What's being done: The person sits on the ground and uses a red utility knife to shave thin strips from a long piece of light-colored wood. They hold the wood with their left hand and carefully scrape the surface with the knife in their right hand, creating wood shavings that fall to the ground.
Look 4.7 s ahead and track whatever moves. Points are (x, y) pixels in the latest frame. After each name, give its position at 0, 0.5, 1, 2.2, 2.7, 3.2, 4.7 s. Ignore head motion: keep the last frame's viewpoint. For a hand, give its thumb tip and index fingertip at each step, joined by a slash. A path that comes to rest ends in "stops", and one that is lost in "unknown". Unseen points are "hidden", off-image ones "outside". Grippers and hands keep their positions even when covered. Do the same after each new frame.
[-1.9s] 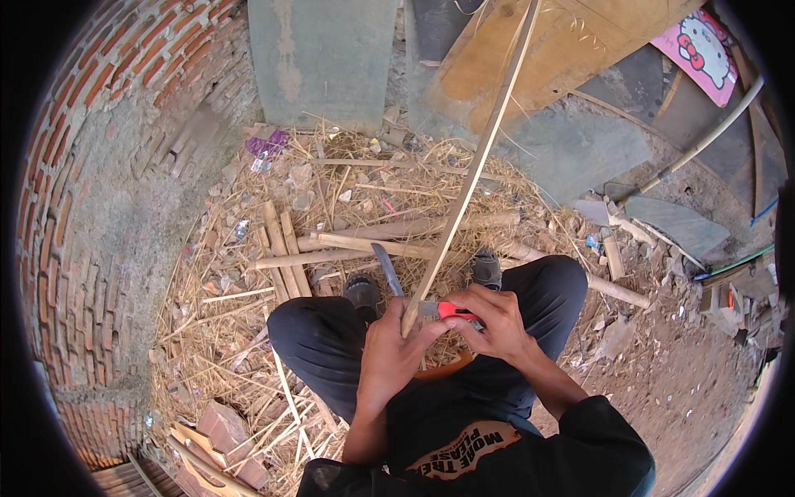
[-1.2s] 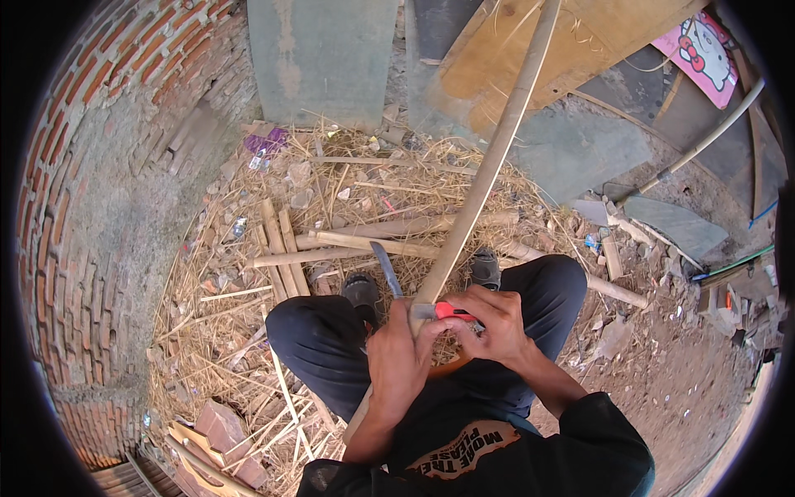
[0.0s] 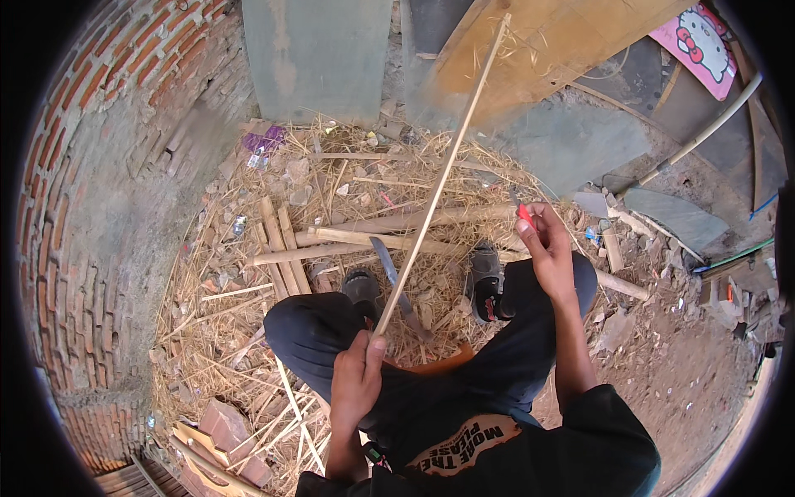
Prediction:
long light-colored wood strip: (435, 205) (322, 208) (340, 225) (353, 191) (414, 201) (428, 225) (385, 242)
red utility knife: (524, 215) (434, 297) (455, 317) stops
machete with gray handle: (399, 288) (399, 288) (395, 285) (449, 188) (402, 166) (457, 89) (534, 68)
left hand: (379, 338)/(376, 351) (279, 333)/(291, 361) (294, 368)/(322, 393) (310, 305)/(362, 320) (365, 344)/(365, 359) (354, 384)/(356, 395) (332, 403)/(338, 414)
right hand: (514, 224)/(516, 217) (433, 298)/(439, 292) (408, 335)/(405, 323) (485, 283)/(495, 276) (483, 209)/(488, 191) (516, 159)/(517, 143) (517, 113)/(505, 116)

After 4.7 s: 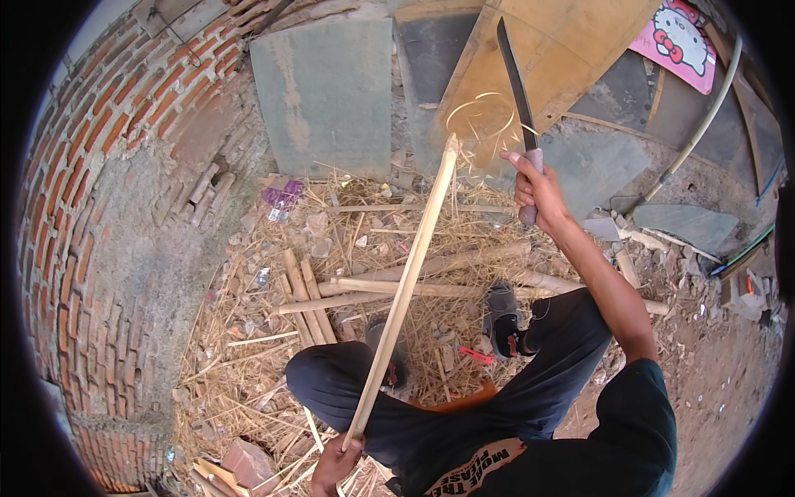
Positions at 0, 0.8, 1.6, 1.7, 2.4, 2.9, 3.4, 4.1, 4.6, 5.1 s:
long light-colored wood strip: (405, 288) (232, 329) (441, 272) (447, 267) (456, 274) (458, 271) (447, 299) (434, 317) (424, 320) (434, 316)
machete with gray handle: (523, 114) (516, 165) (475, 125) (488, 112) (512, 124) (487, 136) (416, 225) (399, 252) (472, 147) (418, 214)
left hand: (357, 438)/(363, 448) (257, 441)/(256, 452) (386, 415)/(404, 427) (396, 411)/(413, 422) (421, 392)/(427, 397) (442, 330)/(448, 331) (436, 360)/(434, 353) (426, 361)/(423, 363) (417, 369)/(414, 379) (441, 348)/(408, 353)
right hand: (516, 158)/(506, 160) (533, 201)/(544, 210) (465, 200)/(485, 208) (471, 194)/(489, 201) (483, 204)/(499, 209) (474, 237)/(489, 245) (523, 254)/(526, 236) (505, 264)/(496, 245) (535, 209)/(539, 202) (517, 239)/(516, 224)

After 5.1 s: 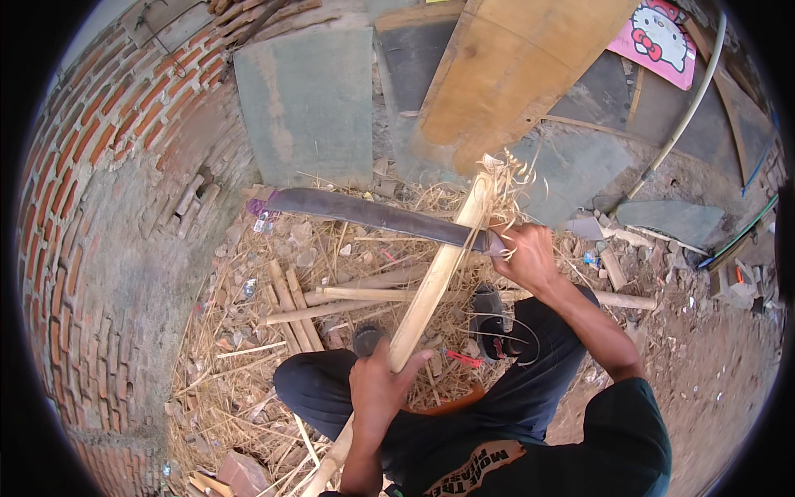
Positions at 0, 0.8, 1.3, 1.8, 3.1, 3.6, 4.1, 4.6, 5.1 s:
long light-colored wood strip: (416, 321) (226, 326) (163, 279) (342, 212) (253, 265) (280, 270) (304, 246) (329, 234) (329, 241)
machete with gray handle: (397, 220) (555, 151) (585, 165) (530, 222) (476, 272) (502, 246) (442, 289) (429, 294) (444, 280)
left hand: (424, 352)/(393, 358) (242, 377)/(232, 384) (100, 204)/(125, 224) (352, 181)/(360, 201) (44, 280)/(67, 284) (85, 280)/(108, 279) (238, 196)/(289, 219) (243, 139)/(322, 134) (233, 157)/(303, 201)
right hand: (496, 241)/(495, 226) (570, 198)/(581, 206) (598, 232)/(601, 242) (535, 279)/(517, 295) (457, 321)/(462, 330) (479, 292)/(477, 306) (450, 328)/(444, 345) (438, 333)/(434, 346) (430, 336)/(436, 344)

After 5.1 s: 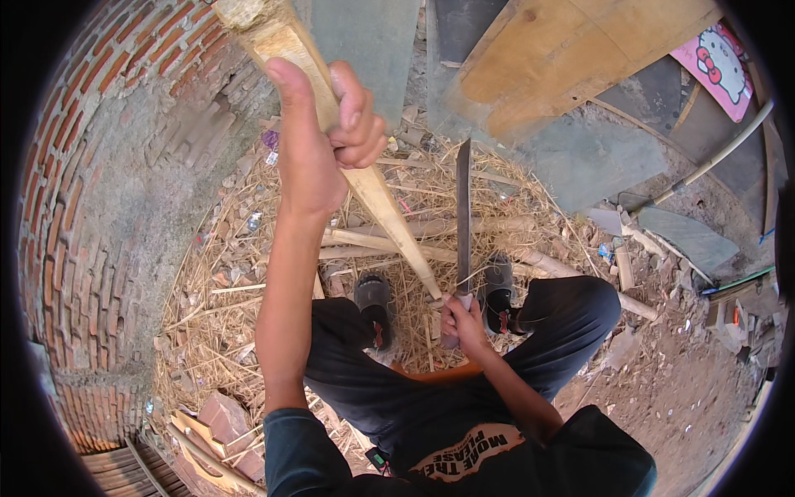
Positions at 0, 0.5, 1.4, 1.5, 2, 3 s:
long light-colored wood strip: (366, 180) (367, 187) (363, 194) (369, 197) (340, 207) (351, 215)
machete with gray handle: (463, 242) (463, 237) (445, 228) (453, 229) (456, 248) (423, 258)
left hand: (259, 62)/(339, 127) (259, 70)/(339, 137) (269, 87)/(333, 147) (275, 90)/(342, 153) (191, 105)/(293, 160) (248, 165)/(336, 202)
right hand: (440, 299)/(443, 308) (432, 302)/(438, 310) (431, 299)/(437, 310) (432, 303)/(440, 312) (438, 311)/(445, 310) (425, 316)/(429, 324)

